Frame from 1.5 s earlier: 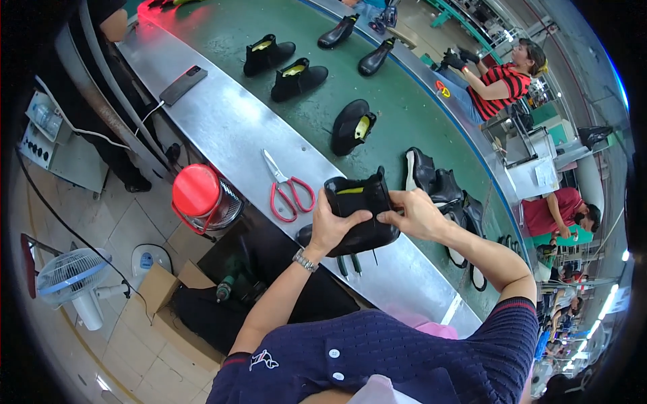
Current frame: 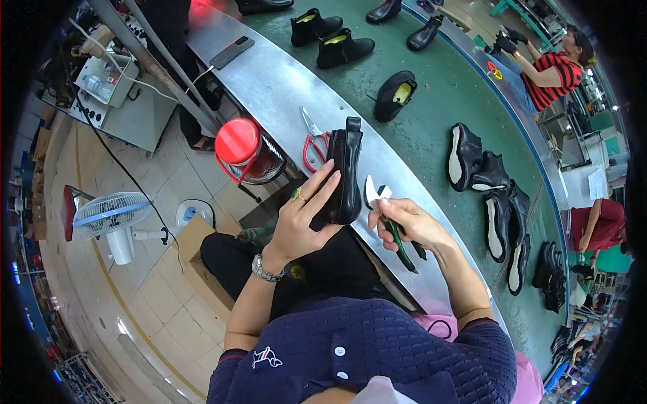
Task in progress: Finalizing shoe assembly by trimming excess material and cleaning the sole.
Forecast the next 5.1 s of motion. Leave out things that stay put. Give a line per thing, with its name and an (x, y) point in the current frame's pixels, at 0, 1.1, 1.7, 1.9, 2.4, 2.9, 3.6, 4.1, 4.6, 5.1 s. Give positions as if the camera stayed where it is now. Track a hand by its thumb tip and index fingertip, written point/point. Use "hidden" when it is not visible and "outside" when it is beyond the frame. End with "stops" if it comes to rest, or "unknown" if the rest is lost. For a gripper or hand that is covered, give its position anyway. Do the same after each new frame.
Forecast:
black ankle boot with white insole: (342, 174) (329, 165) (330, 153) (323, 166) (240, 288) (265, 257) (251, 263) stops
green-handled lasting pliers: (389, 220) (377, 210) (380, 201) (388, 213) (363, 235) (259, 250) (248, 240) (216, 241) (192, 238) (344, 180)
short black tie string: hidden hidden hidden hidden (226, 284) (258, 236) (246, 250) (249, 249) (244, 251) (243, 251)
left hand: (337, 220)/(341, 174) (328, 213)/(325, 166) (338, 197)/(319, 139) (327, 199)/(311, 151) (216, 276)/(233, 267) (243, 238)/(248, 234) (232, 245)/(226, 232) (233, 245)/(229, 232) (227, 245)/(213, 238) (222, 245)/(211, 239)
right hand: (381, 199)/(373, 225) (356, 191)/(378, 225) (366, 184)/(375, 212) (373, 203)/(368, 207) (363, 245)/(356, 222) (273, 258)/(264, 228) (264, 244)/(251, 217) (248, 233)/(216, 210) (237, 238)/(201, 214) (348, 195)/(351, 165)

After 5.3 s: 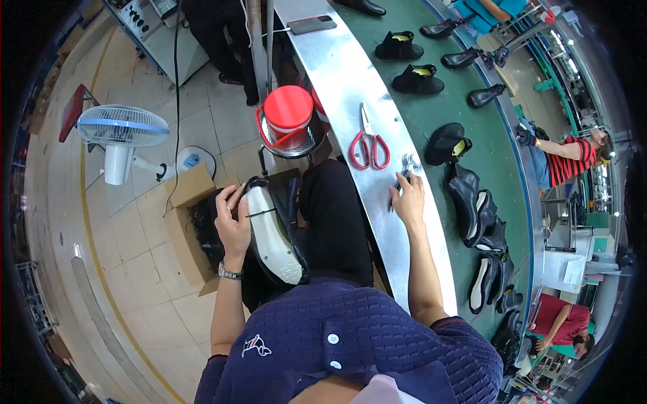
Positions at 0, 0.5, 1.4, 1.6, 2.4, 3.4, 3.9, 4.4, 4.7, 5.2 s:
black ankle boot with white insole: (273, 232) (279, 230) (277, 230) (273, 231) (300, 209) (305, 174) (300, 174) (302, 170) (300, 173) (293, 175)
green-handled lasting pliers: (404, 177) (401, 177) (401, 177) (401, 177) (412, 172) (341, 177) (327, 158) (341, 145) (313, 146) (299, 145)
red-handled scissors: (368, 141) (356, 175) (358, 203) (364, 159) (364, 128) stops
short black tie string: (261, 212) (271, 208) (221, 216) (210, 217) hidden hidden hidden hidden hidden hidden
left hand: (244, 198)/(234, 188) (266, 213)/(245, 197) (262, 207)/(258, 203) (228, 209)/(229, 207) (329, 208)/(325, 181) (311, 194)/(299, 153) (312, 191)/(304, 159) (312, 188)/(303, 157) (312, 187)/(303, 158) (310, 183)/(300, 159)
right hand: (392, 184)/(402, 166) (360, 188)/(357, 182) (347, 208)/(359, 212) (363, 169)/(376, 160) (408, 183)/(416, 178) (339, 186)/(331, 157) (336, 164)/(332, 133) (334, 154)/(332, 127) (330, 164)/(324, 136) (323, 167)/(316, 133)

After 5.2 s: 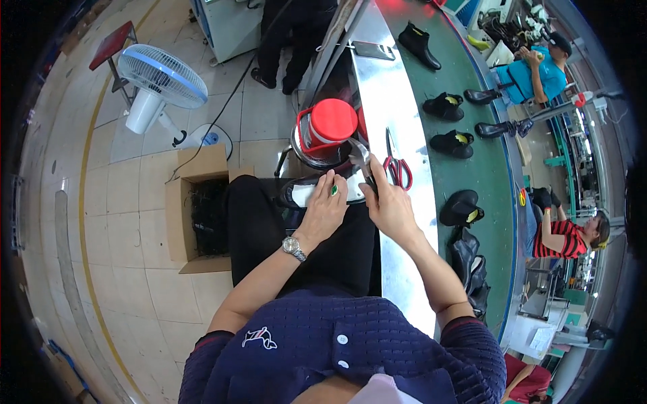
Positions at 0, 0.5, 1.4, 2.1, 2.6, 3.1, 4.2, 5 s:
black ankle boot with white insole: (330, 190) (338, 184) (336, 182) (307, 231) (301, 230) (303, 229) (300, 231) (306, 230)
green-handled lasting pliers: (366, 168) (346, 175) (328, 185) (344, 236) (280, 246) (291, 251) (278, 226) (293, 273)
left hand: (344, 201)/(345, 178) (324, 202)/(326, 176) (309, 209)/(308, 175) (304, 252)/(277, 216) (281, 249)/(274, 236) (287, 220)/(290, 204) (297, 248)/(285, 203) (287, 248)/(285, 222)
right hand: (365, 192)/(369, 160) (355, 194)/(356, 155) (335, 201)/(338, 162) (352, 245)/(350, 216) (317, 261)/(291, 232) (311, 277)/(295, 243) (316, 244)/(297, 211) (330, 281)/(297, 264)

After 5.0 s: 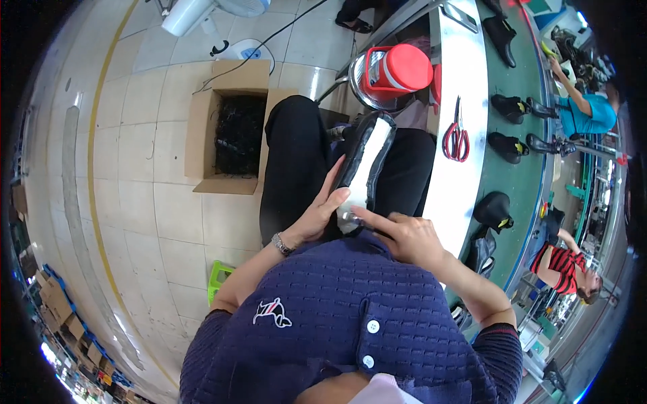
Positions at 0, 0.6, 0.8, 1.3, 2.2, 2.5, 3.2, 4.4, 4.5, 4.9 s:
black ankle boot with white insole: (364, 172) (366, 169) (348, 167) (333, 170) (443, 154) (453, 171) (459, 194) (462, 181) (460, 181) (441, 135)
green-handled lasting pliers: (364, 222) (353, 203) (331, 221) (362, 168) (455, 221) (457, 238) (481, 246) (488, 245) (487, 257) (455, 219)
left hand: (346, 188)/(343, 158) (346, 208)/(339, 164) (342, 215)/(327, 167) (332, 221)/(321, 166) (444, 200)/(477, 133) (453, 215)/(483, 154) (463, 224)/(514, 189) (461, 221)/(512, 178) (461, 223)/(510, 179) (438, 179)/(456, 156)
right hand: (381, 234)/(356, 209) (369, 217)/(353, 182) (363, 222)/(336, 193) (371, 187)/(367, 147) (461, 219)/(455, 215) (456, 232)/(457, 225) (485, 233)/(476, 264) (495, 222)/(479, 251) (494, 224)/(479, 251) (454, 216)/(440, 226)

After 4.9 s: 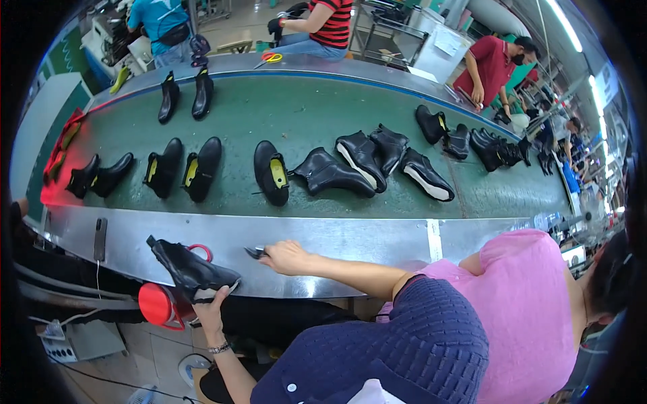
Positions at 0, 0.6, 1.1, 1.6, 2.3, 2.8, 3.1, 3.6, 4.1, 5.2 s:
black ankle boot with white insole: (194, 271) (233, 262) (237, 168) stops
black ankle boot with white insole: (271, 172) (271, 172) (273, 176) (281, 169) (207, 332) (233, 364) (232, 381) (252, 369) (247, 366) (242, 367)
green-handled lasting pliers: (261, 255) (258, 269) (256, 284) (256, 284) (256, 284) (277, 259) (285, 249) (305, 249) (220, 375) (193, 381)
left hand: (223, 294)/(198, 278) (231, 301)/(209, 276) outside outside (241, 365)/(185, 349) (258, 387)/(211, 382) (259, 397)/(214, 399) (226, 382)/(223, 373) (207, 377)/(196, 376) (217, 382)/(201, 376)
right hand: (256, 262)/(274, 266) (260, 277)/(246, 242) (255, 178)/(257, 156) (279, 179)/(290, 176) (147, 335)/(149, 330) (260, 271)/(248, 252) (282, 265)/(267, 242) (294, 252)/(292, 244) (228, 382)/(208, 363) (208, 370)/(175, 369)

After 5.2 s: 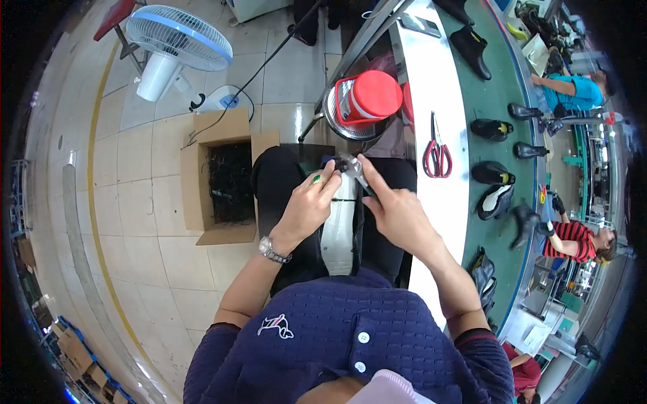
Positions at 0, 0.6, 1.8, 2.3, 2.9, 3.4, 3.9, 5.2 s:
black ankle boot with white insole: (340, 217) (342, 220) (343, 221) (342, 226) (342, 224) (341, 224) (373, 241) (384, 220)
green-handled lasting pliers: (361, 180) (356, 182) (409, 195) (444, 224) stops
red-handled scissors: (436, 150) (436, 150) (436, 150) (436, 150) (405, 252) (383, 248) (434, 175) (444, 164)
left hand: (325, 191)/(337, 173) (328, 183)/(329, 173) (327, 185)/(325, 164) (321, 193)/(336, 170) (329, 201)/(327, 195) (326, 202)/(325, 200) (263, 237)/(278, 221) (201, 179)/(198, 170)
right hand: (369, 197)/(370, 150) (365, 198)/(365, 157) (395, 214)/(412, 183) (438, 186)/(449, 176) (428, 266)/(386, 260) (374, 254)/(371, 267) (417, 179)/(428, 177) (403, 230)/(412, 209)

